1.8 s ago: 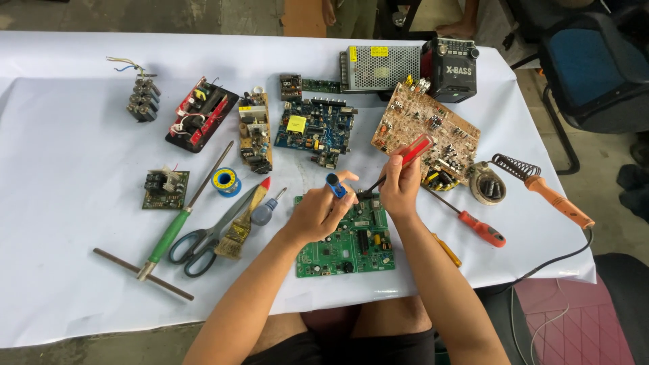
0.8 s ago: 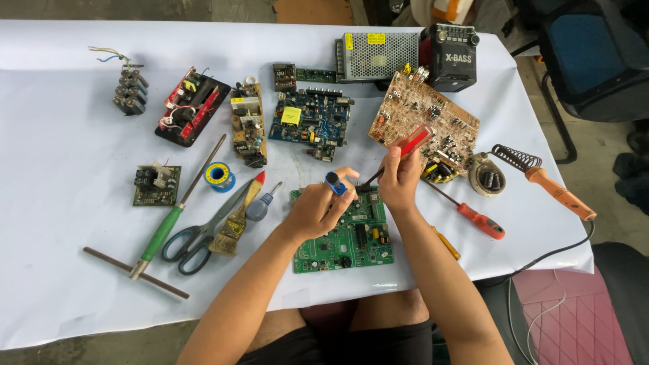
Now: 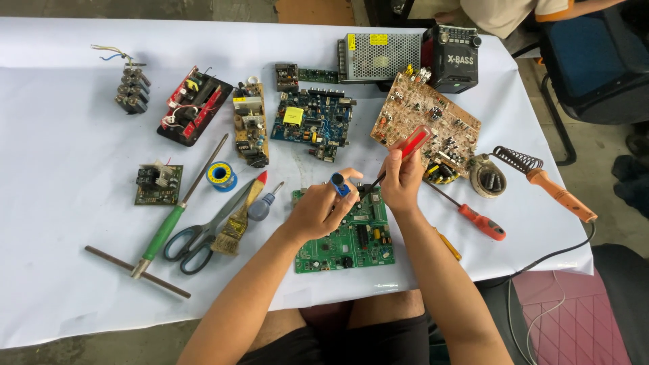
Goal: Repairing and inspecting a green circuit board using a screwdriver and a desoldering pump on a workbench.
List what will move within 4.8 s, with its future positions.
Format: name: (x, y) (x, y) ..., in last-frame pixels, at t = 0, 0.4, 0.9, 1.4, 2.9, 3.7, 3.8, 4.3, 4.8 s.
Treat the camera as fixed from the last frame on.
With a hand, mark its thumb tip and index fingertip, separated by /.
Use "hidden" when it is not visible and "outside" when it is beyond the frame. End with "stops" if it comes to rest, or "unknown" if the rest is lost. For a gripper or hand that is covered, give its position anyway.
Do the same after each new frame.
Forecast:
blue desoldering pump: (342, 188) (343, 190) (341, 190) (346, 191) (355, 201) (357, 199) (359, 202) (367, 207) (366, 208)
screwdriver with translucent red handle: (403, 153) (403, 155) (408, 155) (412, 154) stops
left hand: (354, 196)/(359, 178) (354, 197)/(360, 179) (356, 197)/(360, 176) (359, 197)/(364, 176) (367, 210)/(374, 192) (370, 211)/(377, 199) (371, 212)/(378, 196) (377, 219)/(387, 194) (378, 220)/(387, 194)
right hand: (399, 151)/(388, 149) (401, 151)/(390, 149) (409, 151)/(396, 148) (415, 149)/(404, 145) stops

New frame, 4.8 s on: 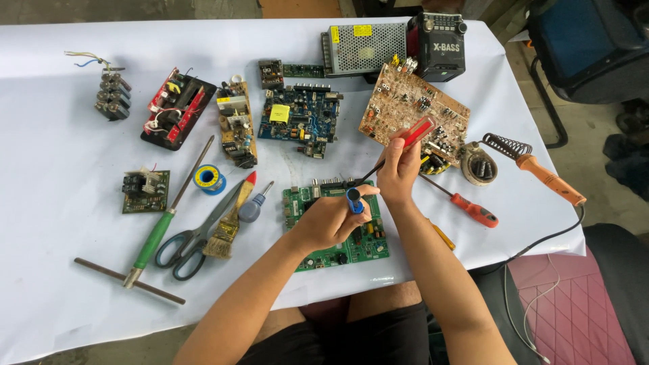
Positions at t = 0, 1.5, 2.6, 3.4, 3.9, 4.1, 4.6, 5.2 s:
blue desoldering pump: (355, 204) (348, 196) (337, 185) (334, 187) (316, 172) (316, 173) (318, 178) (321, 181)
screwdriver with translucent red handle: (403, 145) (400, 145) (397, 148) (388, 151) stops
left hand: (368, 215)/(375, 189) (355, 208)/(363, 184) (349, 199)/(353, 183) (345, 195)/(346, 174) (325, 184)/(332, 185) (327, 184)/(335, 189) (327, 187)/(335, 189) (332, 186)/(335, 185)
right hand: (400, 141)/(388, 138) (401, 143)/(387, 138) (399, 145)/(385, 139) (388, 149)/(372, 146) stops

